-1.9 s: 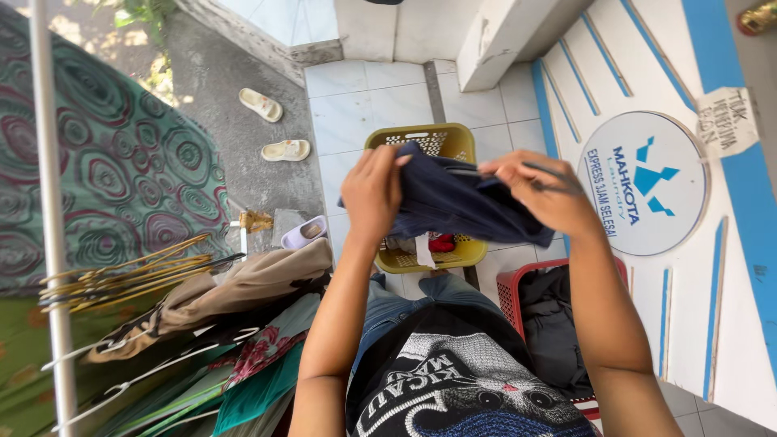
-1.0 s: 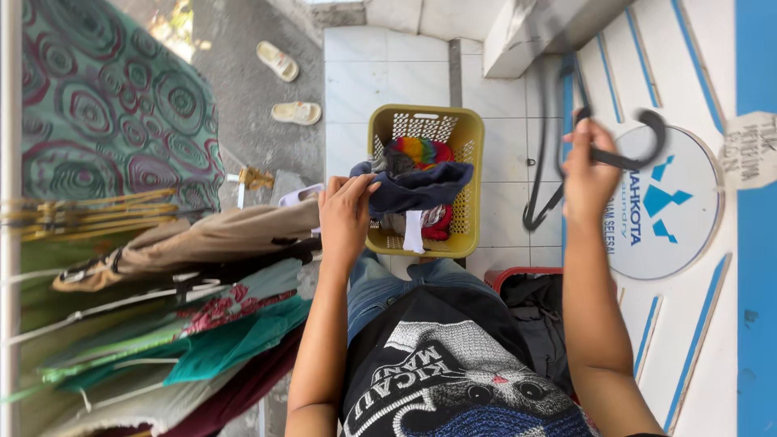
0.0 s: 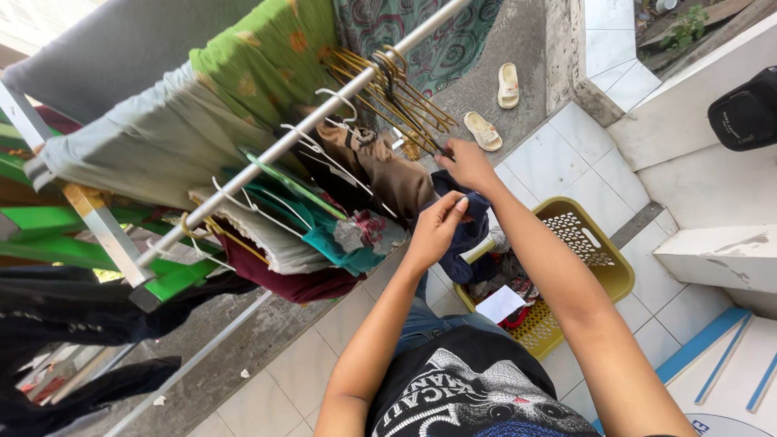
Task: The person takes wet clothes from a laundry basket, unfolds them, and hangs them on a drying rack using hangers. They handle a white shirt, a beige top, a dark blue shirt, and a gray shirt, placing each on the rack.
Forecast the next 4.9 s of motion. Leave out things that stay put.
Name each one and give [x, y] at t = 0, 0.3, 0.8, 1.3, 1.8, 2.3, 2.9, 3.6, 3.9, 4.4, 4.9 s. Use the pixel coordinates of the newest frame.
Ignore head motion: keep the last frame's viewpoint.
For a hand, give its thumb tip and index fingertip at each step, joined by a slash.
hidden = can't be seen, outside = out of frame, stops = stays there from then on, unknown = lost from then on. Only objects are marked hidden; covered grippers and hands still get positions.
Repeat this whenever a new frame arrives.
navy blue garment: [464, 231] [463, 208] [558, 232] [747, 321] [693, 342] [761, 353] [711, 334] [765, 373] outside [687, 227] [571, 96]
black notched plastic hanger: [407, 112] [428, 105] [612, 200] outside [698, 343] outside [754, 349] outside outside [753, 176] [597, 21]
left hand: [465, 202]/[469, 204] [469, 199]/[473, 203] [565, 222]/[553, 220] [680, 302]/[698, 283] [759, 306]/[775, 299] [768, 297]/[767, 289] [705, 230]/[726, 220] [725, 294]/[759, 272] [734, 295]/[734, 265] [647, 147]/[651, 121] [393, 81]/[389, 56]
right hand: [435, 156]/[444, 148] [487, 150]/[489, 145] [595, 279]/[602, 270] [742, 369]/[721, 349] [658, 350]/[646, 346] outside [746, 382]/[687, 390] [758, 339]/[708, 354] outside/[776, 323] [765, 239]/outside [666, 99]/[678, 81]

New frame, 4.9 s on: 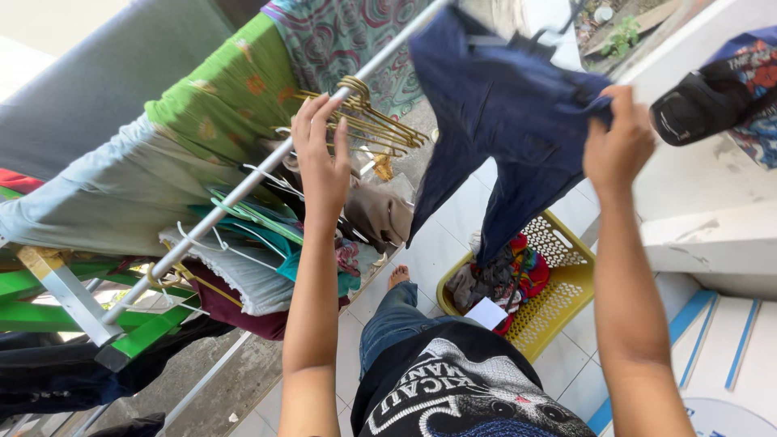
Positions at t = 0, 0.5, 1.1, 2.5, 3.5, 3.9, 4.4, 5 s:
navy blue garment: [510, 121] [416, 147] [381, 140] [382, 160] [387, 155] stops
black notched plastic hanger: [522, 55] [374, 108] [355, 114] stops
light gray tank top: [485, 241] [485, 241] [485, 241] [485, 241] [485, 241] [485, 241] [485, 241] [481, 273]
left hand: [343, 122]/[336, 100] [316, 130]/[305, 106] [307, 127]/[300, 100] [425, 203]/[430, 193] [424, 202]/[434, 186] [469, 253]/[481, 230] [473, 261]/[476, 244] [464, 277]/[463, 263]
right hand: [595, 117]/[602, 101] [428, 134]/[426, 117] [399, 146]/[386, 124] [422, 214]/[425, 197] [461, 209]/[463, 198] [501, 254]/[518, 239] [479, 272]/[498, 260] [492, 274]/[496, 272]

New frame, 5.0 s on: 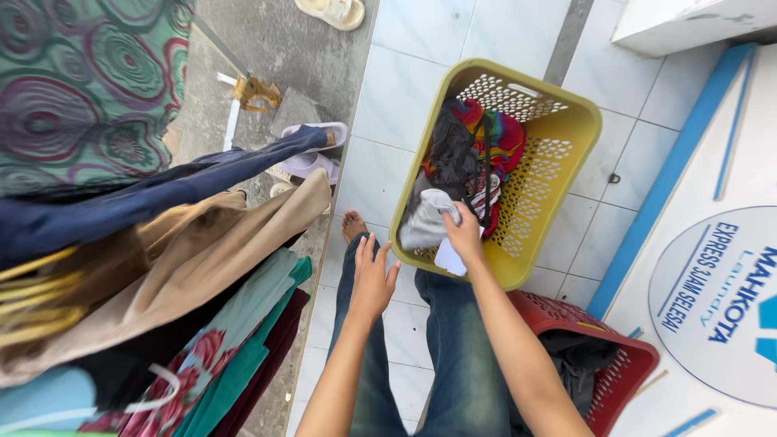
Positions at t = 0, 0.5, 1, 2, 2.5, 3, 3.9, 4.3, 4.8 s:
light gray tank top: [427, 218] [584, 294] outside [452, 398] outside outside outside outside outside
left hand: [399, 262]/[389, 241] [439, 279]/[448, 245] outside/[438, 379] [307, 264]/[302, 238] outside/[537, 411] [461, 408]/[500, 323] outside outside outside
right hand: [442, 212]/[447, 204] [719, 361]/[765, 288] [554, 355]/[661, 268] [718, 370]/[731, 352] outside/[501, 407] outside outside outside outside

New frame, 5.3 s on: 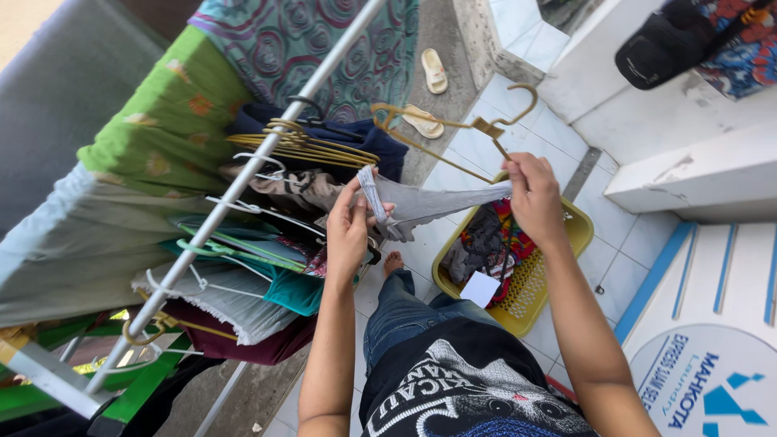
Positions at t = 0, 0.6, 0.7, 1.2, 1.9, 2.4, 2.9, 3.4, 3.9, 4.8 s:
light gray tank top: [425, 203] [482, 259] [487, 262] [487, 269] [489, 265] [477, 245] [439, 173] [376, 113] [359, 138] [359, 138]
gold hanger: [455, 140] [562, 208] [569, 211] [542, 193] [590, 207] [563, 149] [490, 22] [353, 50] [358, 69] [358, 69]
left hand: [364, 194]/[371, 172] [492, 208]/[497, 192] [502, 213]/[506, 196] [504, 184]/[486, 181] [551, 189]/[534, 190] [486, 112]/[481, 114] [345, 80]/[341, 64] [289, 77]/[287, 54] [326, 97]/[326, 71] [478, 258]/[490, 239]
right hand: [508, 162]/[504, 165] [606, 229]/[604, 220] [613, 230]/[611, 221] [668, 242]/[674, 225] [637, 246]/[659, 207] [598, 174]/[594, 166] [518, 42]/[517, 36] [400, 69]/[396, 58] [394, 94]/[401, 58] [494, 269]/[499, 266]

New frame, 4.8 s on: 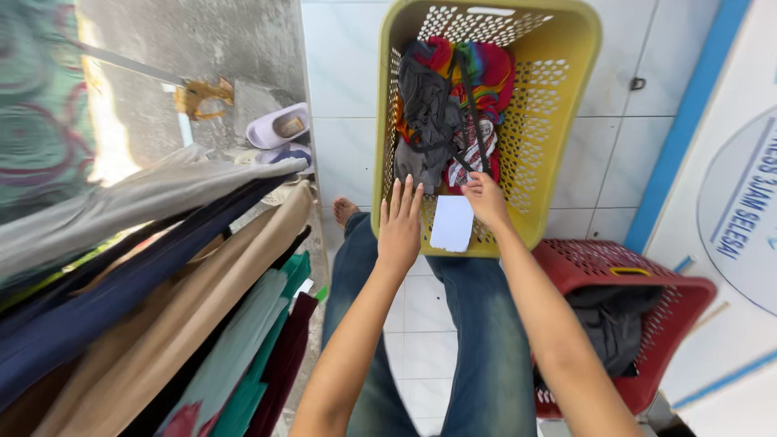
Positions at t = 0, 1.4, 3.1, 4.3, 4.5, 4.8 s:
dark gray tank top: [431, 109] [516, 162] hidden outside outside outside
small pale lavender garment: [415, 164] [396, 306] [236, 334] outside outside outside
left hand: [415, 219]/[418, 182] [372, 386]/[333, 266] [158, 359]/[140, 339] outside outside outside
right hand: [459, 184]/[466, 172] [517, 372]/[539, 342] unknown

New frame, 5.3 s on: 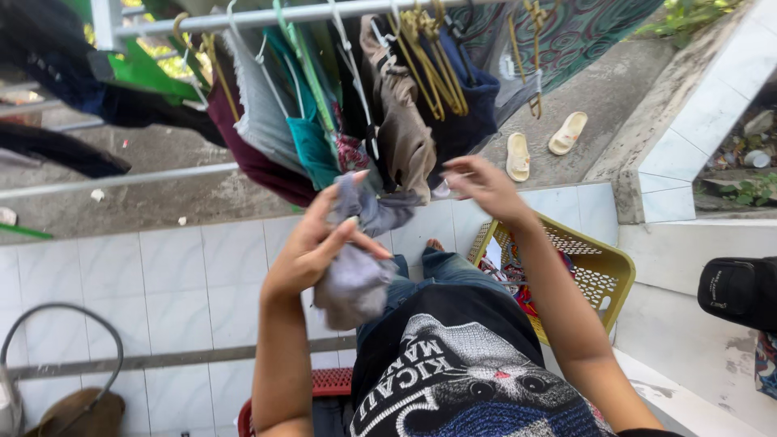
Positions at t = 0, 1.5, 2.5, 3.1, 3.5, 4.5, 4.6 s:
dark gray tank top: [388, 212] [414, 192] [425, 162] [442, 197] [446, 221] [433, 213] [436, 215]
small pale lavender garment: [352, 282] [332, 238] [357, 229] [376, 220] [375, 231] [358, 240] [342, 233]
gold hanger: hidden [441, 57] [497, 46] [486, 166] [464, 190] [452, 194] [449, 193]
left hand: [347, 221]/[361, 189] [310, 184]/[320, 186] [342, 174]/[348, 156] [374, 167]/[373, 147] [374, 182]/[375, 165] [370, 203]/[367, 174] [374, 204]/[371, 178]
right hand: [455, 184]/[449, 167] [498, 107]/[499, 102] [509, 89]/[509, 84] [537, 185]/[535, 174] [517, 199]/[514, 190] [509, 200]/[506, 195] [508, 195]/[505, 190]

